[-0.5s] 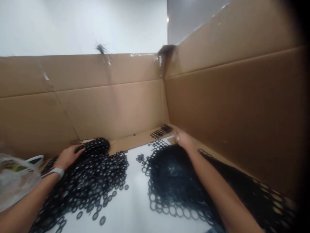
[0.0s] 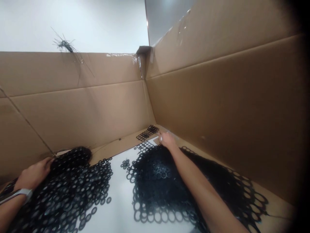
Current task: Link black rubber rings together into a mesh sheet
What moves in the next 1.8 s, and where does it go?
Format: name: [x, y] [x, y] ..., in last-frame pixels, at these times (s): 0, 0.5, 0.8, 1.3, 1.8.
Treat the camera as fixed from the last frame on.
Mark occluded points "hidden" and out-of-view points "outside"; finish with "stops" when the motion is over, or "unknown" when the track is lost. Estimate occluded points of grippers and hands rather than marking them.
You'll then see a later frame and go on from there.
black perforated rubber sheet: hidden [54, 157] [52, 153] [38, 146] [26, 137]

